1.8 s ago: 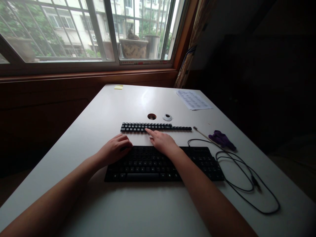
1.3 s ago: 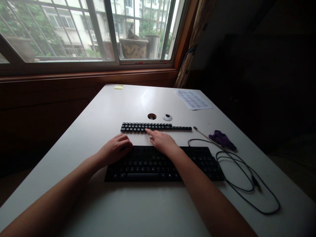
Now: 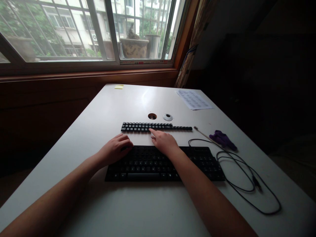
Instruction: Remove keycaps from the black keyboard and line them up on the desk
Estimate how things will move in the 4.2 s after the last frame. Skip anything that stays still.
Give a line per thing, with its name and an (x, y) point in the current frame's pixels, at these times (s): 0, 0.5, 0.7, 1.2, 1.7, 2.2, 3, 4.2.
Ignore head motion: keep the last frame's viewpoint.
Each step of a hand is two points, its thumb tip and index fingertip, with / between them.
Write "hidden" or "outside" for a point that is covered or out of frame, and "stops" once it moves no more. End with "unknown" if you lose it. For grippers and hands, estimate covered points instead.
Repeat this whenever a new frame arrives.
wire keycap puller: (153, 137) (153, 136) (153, 136) (154, 137) (168, 138) (159, 143) (158, 148) (164, 144)
right hand: (153, 138)/(150, 129) (153, 138)/(150, 129) (153, 138)/(150, 128) (154, 137)/(152, 129) (166, 123)/(165, 135) (152, 135)/(156, 148) (147, 144)/(162, 152) (157, 137)/(160, 147)

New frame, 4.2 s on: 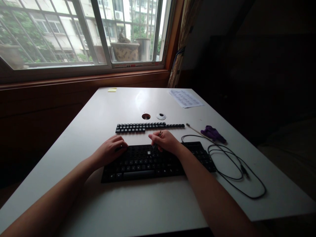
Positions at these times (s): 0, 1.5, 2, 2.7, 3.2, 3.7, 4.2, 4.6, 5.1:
wire keycap puller: (157, 142) (145, 144) (143, 144) (142, 143) (147, 146) (146, 151) stops
black keycap: (149, 153) (135, 150) (131, 151) (130, 149) (129, 148) (130, 148) stops
left hand: (125, 148)/(128, 149) (131, 154)/(134, 149) (130, 153)/(132, 150) (130, 151)/(132, 148) (128, 150)/(130, 145) (128, 151)/(129, 146) (129, 151)/(130, 145) (129, 150)/(130, 144) (130, 150)/(131, 143)
right hand: (150, 136)/(154, 145) (139, 141)/(140, 146) (140, 140)/(141, 145) (141, 139)/(141, 143) (141, 143)/(147, 148) (138, 146)/(136, 144) (136, 150)/(134, 145) stops

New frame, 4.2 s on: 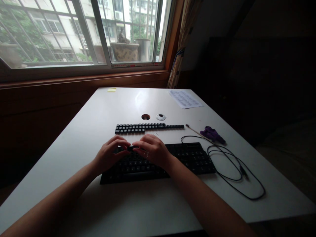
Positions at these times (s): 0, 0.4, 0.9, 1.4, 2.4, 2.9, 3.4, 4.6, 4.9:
wire keycap puller: (147, 153) (147, 153) (147, 153) (155, 137) (155, 140) (152, 137) stops
black keycap: (130, 148) (131, 148) (131, 148) (149, 137) (149, 137) (147, 131) stops
left hand: (128, 152)/(129, 146) (129, 151)/(130, 144) (129, 151)/(131, 144) (130, 151)/(133, 149) (130, 153)/(135, 151) (130, 153)/(135, 151) stops
right hand: (135, 150)/(133, 146) (135, 152)/(133, 148) (135, 150)/(134, 147) (152, 138)/(151, 137) (152, 138)/(149, 136) (152, 138)/(149, 130) stops

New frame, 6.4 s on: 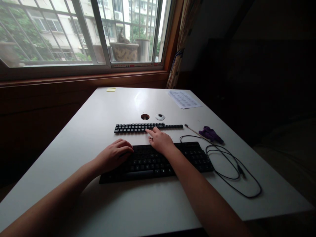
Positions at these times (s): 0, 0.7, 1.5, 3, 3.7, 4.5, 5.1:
wire keycap puller: (151, 138) (150, 138) (152, 135) (151, 146) (152, 145) (151, 147) (156, 143)
right hand: (150, 138)/(147, 130) (149, 138)/(146, 129) (151, 134)/(148, 125) (140, 138)/(154, 150) (140, 141)/(156, 149) (139, 146)/(155, 151) (145, 142)/(153, 149)

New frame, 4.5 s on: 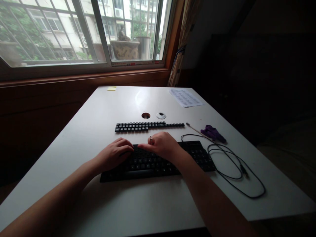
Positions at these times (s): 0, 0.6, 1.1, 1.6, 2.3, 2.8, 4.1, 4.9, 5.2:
wire keycap puller: (151, 146) (157, 142) (156, 142) (149, 150) (159, 140) (156, 142) (149, 141) (143, 138) (142, 138)
black keycap: hidden hidden hidden hidden hidden (153, 156) (139, 152) (131, 146) (130, 144)
left hand: (130, 153)/(134, 152) (130, 152)/(134, 153) (130, 153)/(134, 153) (129, 153)/(134, 152) (130, 153)/(134, 153) (130, 153)/(136, 152) (133, 159)/(136, 151) (131, 151)/(133, 147) (129, 148)/(131, 144)
right hand: (139, 145)/(155, 150) (146, 141)/(153, 148) (146, 139)/(153, 147) (140, 150)/(154, 153) (150, 135)/(155, 146) (147, 138)/(154, 147) (146, 128)/(146, 140) (144, 129)/(141, 137) (144, 129)/(141, 136)

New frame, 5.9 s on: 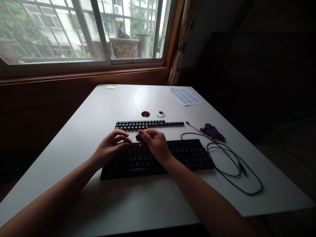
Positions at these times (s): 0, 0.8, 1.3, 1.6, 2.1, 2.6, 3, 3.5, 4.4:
black keycap: (127, 140) (129, 143) (129, 142) (128, 142) (128, 140) (128, 139) (129, 142) (127, 145) (128, 148)
left hand: (128, 144)/(127, 137) (130, 147)/(131, 138) (130, 146)/(130, 137) (129, 145)/(128, 134) (129, 144)/(126, 137) (128, 141)/(126, 138) (128, 144)/(129, 142) (126, 148)/(124, 146) (127, 149)/(124, 153)

